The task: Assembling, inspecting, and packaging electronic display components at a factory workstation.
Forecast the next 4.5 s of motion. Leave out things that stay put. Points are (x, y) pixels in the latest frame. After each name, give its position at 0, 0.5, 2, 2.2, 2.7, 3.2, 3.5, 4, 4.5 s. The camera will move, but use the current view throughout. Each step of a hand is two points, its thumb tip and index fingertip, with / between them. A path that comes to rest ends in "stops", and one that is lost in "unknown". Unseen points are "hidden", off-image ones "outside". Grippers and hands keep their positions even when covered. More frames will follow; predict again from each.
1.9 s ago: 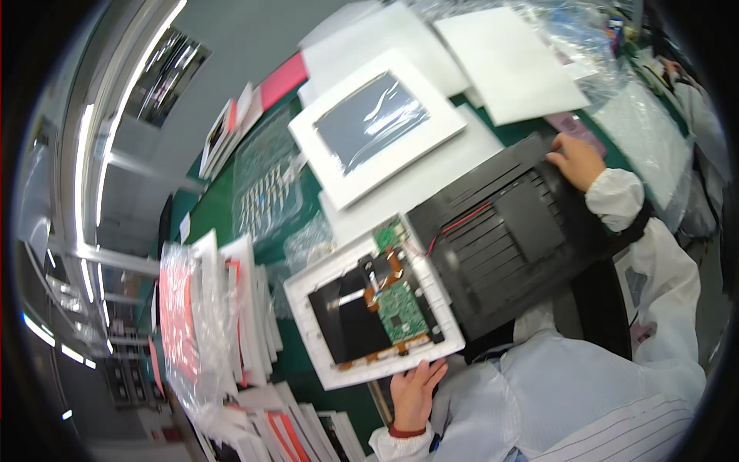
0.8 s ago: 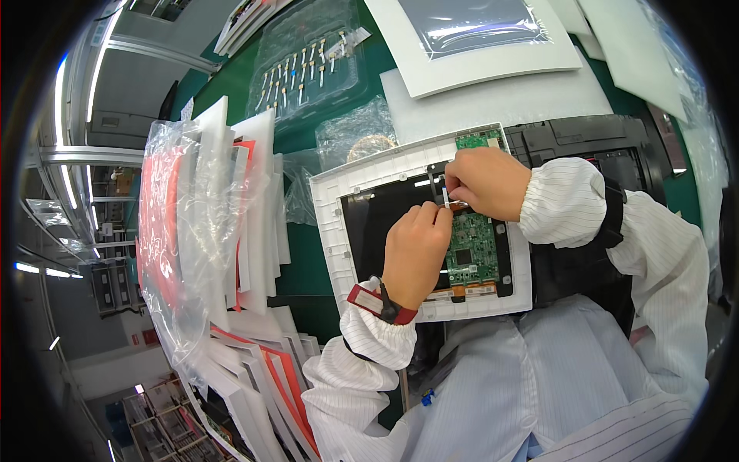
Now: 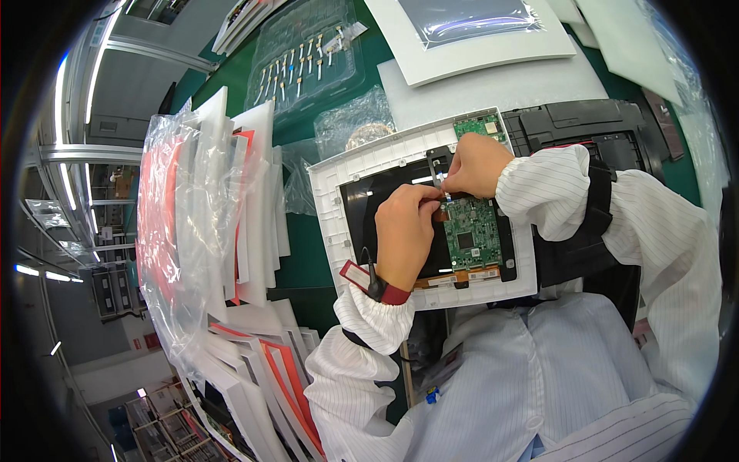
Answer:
left hand: (432, 201)/(432, 193) (439, 186)/(435, 189) (435, 199)/(435, 193) (434, 203)/(433, 193) (434, 205)/(432, 194) (435, 205)/(432, 192) (438, 204)/(432, 193) (445, 203)/(434, 191) (446, 204)/(431, 187)
right hand: (449, 186)/(463, 182) (453, 188)/(465, 188) (451, 195)/(462, 195) stops

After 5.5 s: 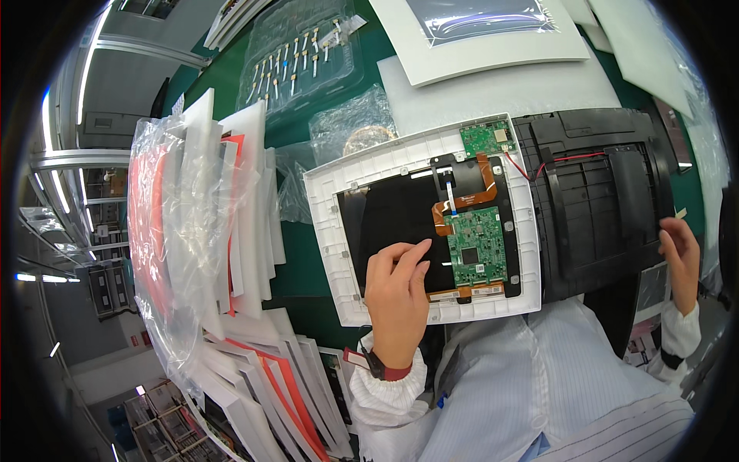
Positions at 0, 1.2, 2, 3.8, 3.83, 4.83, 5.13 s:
large black plastic back cover: (598, 202) (595, 210) (593, 210) (409, 234) (413, 232) (424, 228) (423, 229)
left hand: (421, 264)/(425, 245) (445, 214)/(437, 216) (442, 216)/(432, 216) (325, 273)/(306, 255) (328, 270)/(310, 252) (324, 261)/(312, 254) (324, 260)/(310, 252)
right hand: (665, 233)/(664, 225) (668, 254)/(668, 260) (664, 255)/(666, 258) (472, 285)/(470, 255) (486, 270)/(491, 231) (506, 245)/(524, 185) (499, 248)/(516, 190)

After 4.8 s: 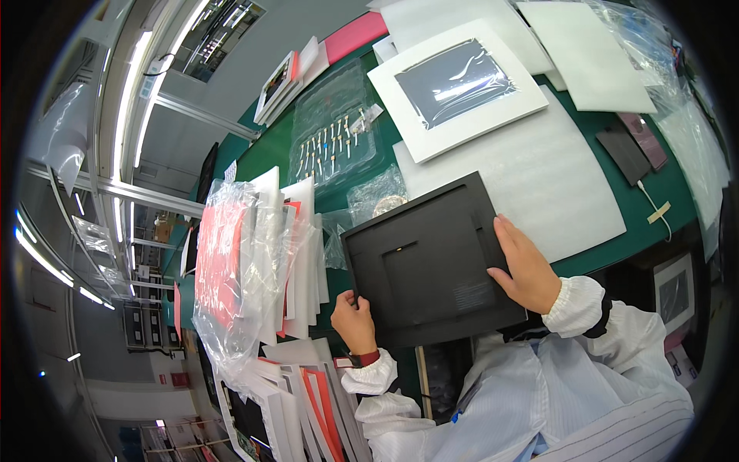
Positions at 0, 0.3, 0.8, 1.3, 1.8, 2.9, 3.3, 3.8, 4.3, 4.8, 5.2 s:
large black plastic back cover: (430, 263) (429, 264) (429, 267) (435, 267) (426, 272) (511, 219) stops
small black rectangular battery pack: (624, 152) (624, 152) (624, 152) (624, 152) (624, 152) (624, 152) (621, 153) (624, 150) (494, 151) (493, 214) (484, 211)
white charging cable: (656, 209) (656, 209) (656, 209) (656, 209) (656, 209) (635, 185) (634, 185) (634, 192) (644, 193) (658, 208) (658, 208)
white foam sheet: (587, 58) (587, 58) (587, 58) (587, 58) (587, 58) (587, 58) (587, 58) (587, 58) (567, 68) (569, 82) (569, 82)
left hand: (359, 297)/(350, 293) (359, 297)/(349, 291) (360, 303)/(350, 296) (362, 303)/(350, 299) (343, 301)/(350, 305) (609, 192)/(593, 167) (620, 161)/(602, 159) (618, 164)/(610, 158) (486, 180)/(469, 161) (479, 237)/(472, 223) (475, 231)/(461, 211)
right hand: (494, 271)/(501, 221) (490, 274)/(495, 226) (495, 275)/(499, 221) (495, 281)/(494, 227) (498, 260)/(503, 209) (630, 191)/(638, 189) (631, 191)/(635, 192) (633, 191)/(633, 198) (640, 193)/(649, 177) (523, 221)/(518, 201) (510, 209)/(504, 199)

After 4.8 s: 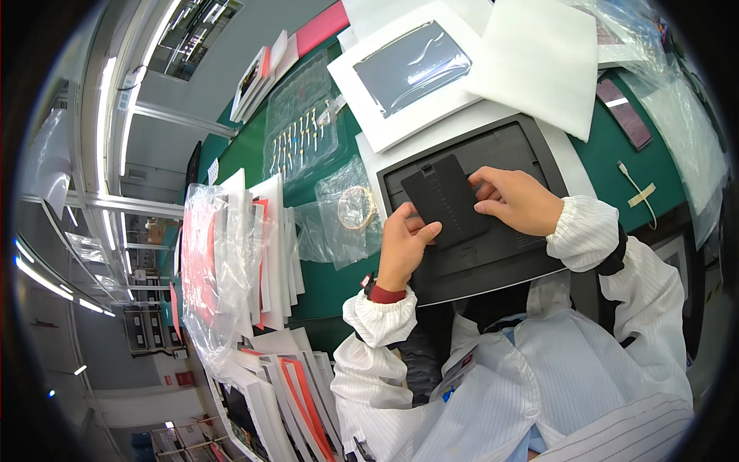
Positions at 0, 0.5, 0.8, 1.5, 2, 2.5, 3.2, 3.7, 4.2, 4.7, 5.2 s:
white-framed display panel with circuit board: hidden hidden hidden hidden hidden hidden hidden (450, 148) (471, 215) (477, 198) (480, 193)
large black plastic back cover: (479, 219) (479, 219) (479, 219) (479, 219) (479, 219) (479, 219) (477, 209) (439, 135) hidden hidden hidden
small black rectangular battery pack: (447, 202) (436, 200) (453, 229) (454, 217) (455, 219) (461, 217) (466, 218) hidden hidden hidden hidden
left hand: (438, 225)/(431, 211) (431, 220)/(418, 199) (434, 241)/(423, 208) (452, 255)/(434, 217) (459, 259)/(445, 210) (466, 254)/(451, 198) (408, 298)/(399, 272) (354, 191)/(348, 177) (376, 243)/(381, 246) (389, 228)/(392, 230) (421, 245)/(396, 222)
right hand: (482, 207)/(477, 187) (467, 195)/(461, 185) (440, 180)/(427, 161) (486, 259)/(467, 229) (484, 247)/(463, 208) (486, 245)/(466, 203) (569, 260)/(556, 244) (554, 118)/(546, 94) (546, 172)/(544, 178) (556, 178)/(549, 153) (564, 262)/(574, 188)

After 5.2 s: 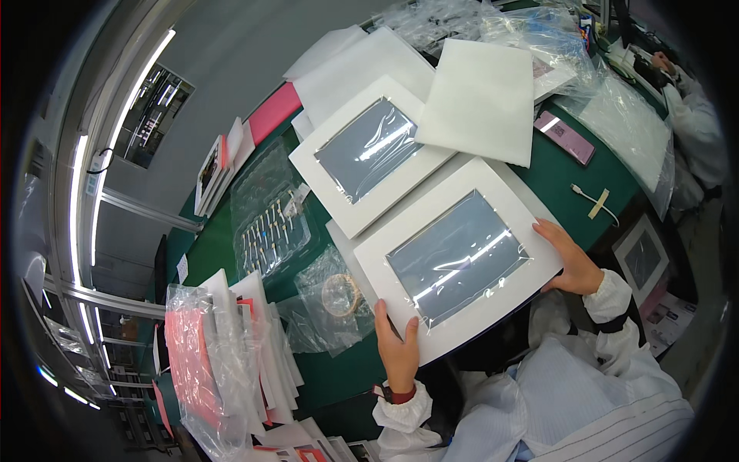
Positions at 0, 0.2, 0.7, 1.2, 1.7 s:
left hand: (410, 319)/(382, 303) (407, 323)/(380, 307) (440, 362)/(391, 318) (434, 356)/(386, 320) (433, 352)/(388, 319)

